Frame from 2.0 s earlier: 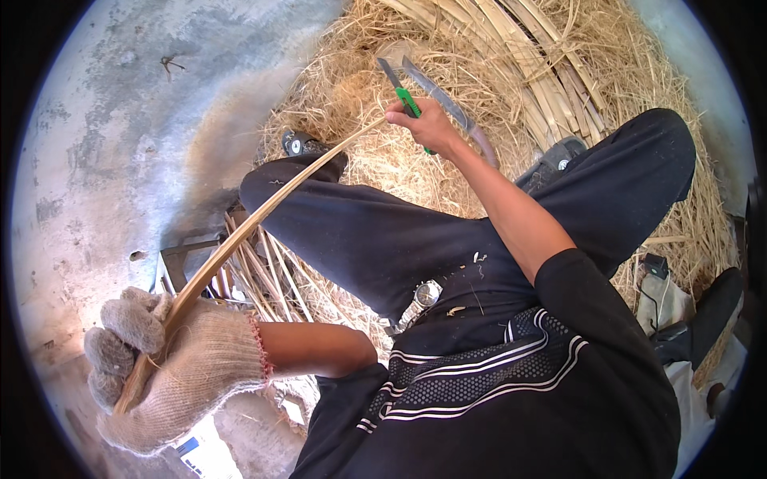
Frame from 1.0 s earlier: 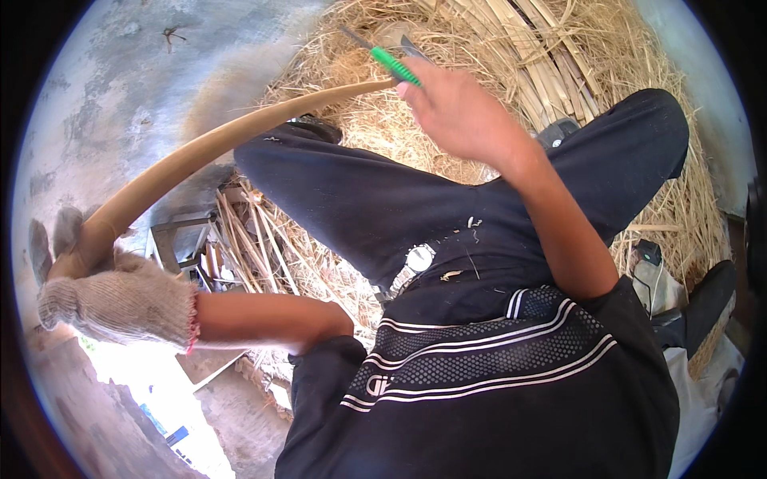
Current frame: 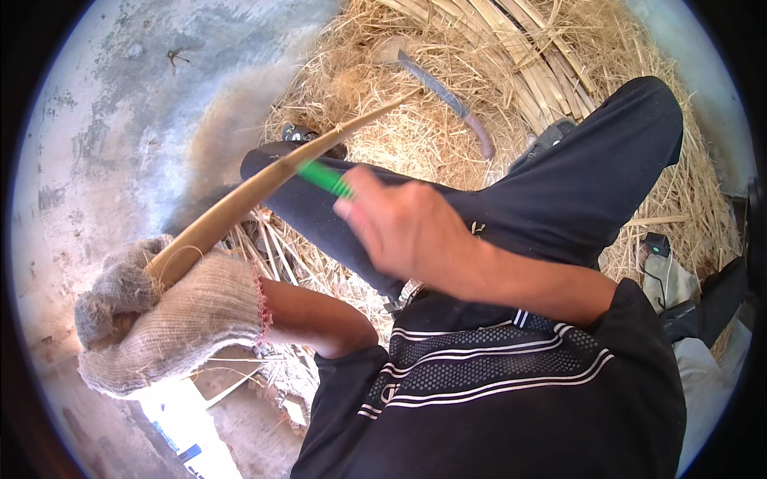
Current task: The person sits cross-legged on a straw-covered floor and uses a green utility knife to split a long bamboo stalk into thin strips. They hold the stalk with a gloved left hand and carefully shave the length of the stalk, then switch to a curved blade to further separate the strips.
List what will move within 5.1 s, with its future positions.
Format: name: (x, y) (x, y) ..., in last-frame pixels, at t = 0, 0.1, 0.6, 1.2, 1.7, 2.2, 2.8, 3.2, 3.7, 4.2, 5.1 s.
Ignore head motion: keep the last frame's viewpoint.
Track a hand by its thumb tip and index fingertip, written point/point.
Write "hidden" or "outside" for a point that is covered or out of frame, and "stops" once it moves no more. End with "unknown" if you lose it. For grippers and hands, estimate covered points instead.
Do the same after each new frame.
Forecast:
long bamboo strip: (266, 181) (267, 175) (265, 176) (256, 165) (259, 170) (256, 154) (256, 163) (252, 154) (248, 170) (253, 158) (256, 169)
green utility knife: (321, 177) (394, 137) (351, 146) (385, 125) (339, 150) (374, 126) (352, 137) (384, 114) (409, 128) (355, 131) (336, 142)
left hand: (97, 380)/(106, 289) (95, 377)/(98, 289) (88, 340)/(103, 276) (89, 293)/(91, 283) (79, 317)/(115, 289) (81, 295)/(99, 267) (89, 298)/(86, 264) (81, 292)/(85, 261) (93, 300)/(97, 266) (85, 291)/(104, 257) (85, 303)/(112, 291)
right hand: (351, 206)/(369, 192) (388, 169)/(402, 164) (367, 169)/(380, 169) (386, 139)/(399, 136) (356, 174)/(381, 171) (378, 147)/(389, 141) (369, 148)/(383, 145) (388, 124)/(399, 124) (410, 139)/(422, 145) (363, 149)/(381, 148) (345, 160)/(367, 158)

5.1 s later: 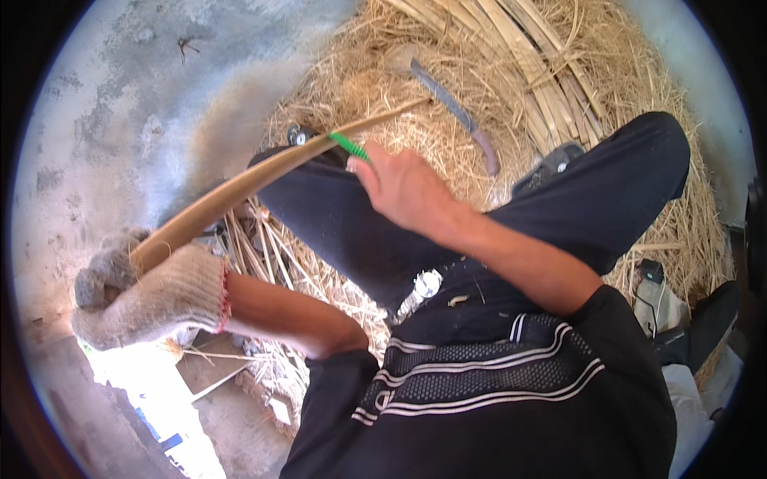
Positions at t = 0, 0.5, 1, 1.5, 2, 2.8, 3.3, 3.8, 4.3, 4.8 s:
long bamboo strip: (266, 171) (271, 152) (267, 162) (270, 151) (279, 151) (277, 152) (272, 162) (277, 149) (280, 162) (279, 173)
green utility knife: (348, 145) (396, 126) (356, 134) (407, 117) (465, 96) (381, 132) (341, 154) (396, 126) (409, 102) (336, 183)
left hand: (81, 305)/(110, 296) (79, 291)/(89, 257) (93, 275)/(94, 276) (71, 283)/(82, 268) (77, 299)/(84, 253) (73, 287)/(111, 309) (73, 294)/(113, 304) (66, 289)/(104, 292) (76, 302)/(117, 314) (81, 315)/(123, 321)
right hand: (355, 165)/(377, 164) (401, 141)/(410, 142) (375, 145)/(381, 137) (421, 127)/(428, 129) (465, 110)/(476, 114) (387, 147)/(401, 152) (352, 174)/(372, 175) (397, 140)/(414, 146) (408, 112)/(420, 123) (350, 201)/(376, 194)

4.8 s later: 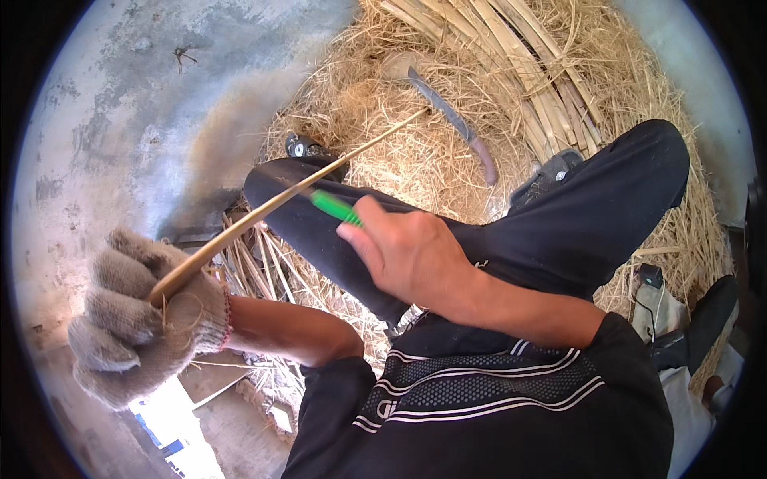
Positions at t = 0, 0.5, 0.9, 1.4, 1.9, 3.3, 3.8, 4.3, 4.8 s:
long bamboo strip: (278, 200) (256, 190) (256, 200) (260, 192) (267, 180) (269, 169) (270, 163) (263, 146) (271, 161)
green utility knife: (334, 207) (355, 164) (310, 193) (369, 169) (342, 163) (341, 160) (375, 153) (391, 131) (372, 141)
left hand: (88, 339)/(130, 344) (84, 300)/(123, 322) (88, 305)/(128, 330) (74, 315)/(120, 325) (73, 315)/(112, 322) (54, 293)/(91, 300) (58, 280)/(90, 301) (38, 275)/(77, 285) (60, 267)/(91, 302)
right hand: (349, 225)/(374, 217) (364, 181)/(383, 175) (327, 219)/(354, 211) (372, 190)/(389, 188) (354, 187)/(380, 182) (355, 184)/(373, 181) (377, 166)/(397, 170) (388, 154)/(404, 150) (372, 156)/(393, 165)

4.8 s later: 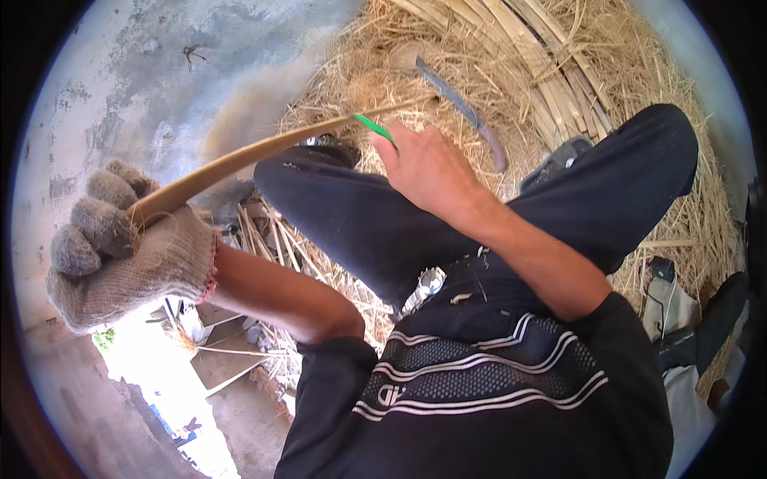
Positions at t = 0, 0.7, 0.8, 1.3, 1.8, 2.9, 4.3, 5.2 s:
long bamboo strip: (267, 147) (260, 148) (258, 136) (259, 145) (253, 143) (258, 133) (264, 141) (264, 128)
green utility knife: (373, 127) (361, 137) (399, 123) (405, 120) (410, 114) (364, 119) (379, 118) (386, 112)
left hand: (75, 248)/(102, 278) (75, 255)/(97, 252) (67, 233)/(91, 216) (84, 238)/(97, 217) (72, 248)/(83, 218) (83, 228)/(90, 207) (69, 245)/(92, 236) (71, 236)/(86, 209)
right hand: (373, 141)/(395, 150) (364, 154)/(384, 157) (398, 138)/(411, 145) (403, 130)/(416, 138) (401, 119)/(418, 130) (364, 140)/(384, 147) (385, 130)/(398, 143) (388, 126)/(402, 131)

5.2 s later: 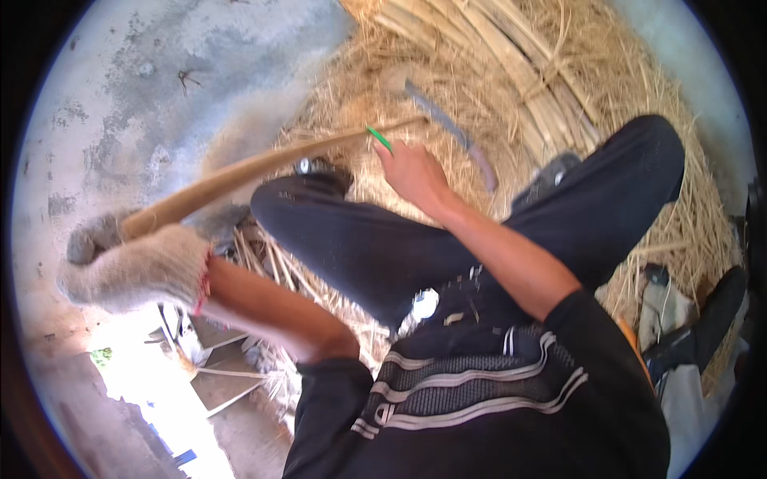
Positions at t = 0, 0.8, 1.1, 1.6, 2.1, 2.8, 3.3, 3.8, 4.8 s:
long bamboo strip: (261, 163) (261, 160) (258, 168) (251, 179) (259, 164) (253, 160) (239, 169) (236, 211) (245, 217)
green utility knife: (379, 138) (407, 137) (369, 141) (332, 173) (338, 151) (413, 134) (402, 123) (378, 163) (352, 169)
left hand: (77, 264)/(90, 239) (78, 263)/(89, 246) (72, 275)/(88, 231) (68, 285)/(85, 239) (84, 263)/(92, 232) (67, 264)/(88, 224) (69, 264)/(85, 225) (71, 289)/(119, 300) (66, 282)/(118, 300)
right hand: (380, 152)/(394, 156) (407, 150)/(418, 153) (367, 157)/(381, 164) (348, 179)/(367, 182) (350, 162)/(369, 166) (407, 142)/(422, 145) (421, 132)/(423, 129) (367, 177)/(391, 185) (362, 186)/(381, 189)

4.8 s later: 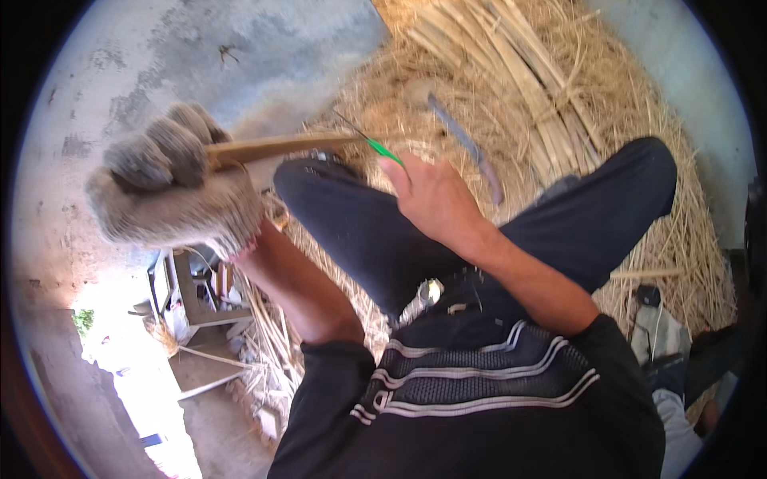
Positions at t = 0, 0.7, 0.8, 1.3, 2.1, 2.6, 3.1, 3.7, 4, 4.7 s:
long bamboo strip: (306, 141) (302, 141) (306, 137) (317, 124) (332, 115) (317, 121) (318, 103) (327, 101) (329, 100) (323, 105)
green utility knife: (381, 150) (381, 157) (384, 159) (425, 149) (414, 135) (386, 141) (415, 134) (427, 133) (436, 137) (411, 142)
left hand: (98, 152)/(147, 190) (99, 178)/(137, 186) (92, 179)/(134, 176) (100, 174)/(137, 148) (82, 142)/(148, 138) (90, 128)/(136, 121) (95, 114)/(141, 95) (88, 128)/(140, 91) (83, 130)/(147, 118) (80, 154)/(148, 131)
right hand: (390, 164)/(403, 173) (389, 167)/(403, 175) (397, 169)/(409, 175) (415, 163)/(425, 168) (411, 144)/(418, 143) (409, 153)/(420, 151) (415, 139)/(428, 141) (421, 144)/(429, 152) (418, 153)/(423, 156) (408, 156)/(419, 159)

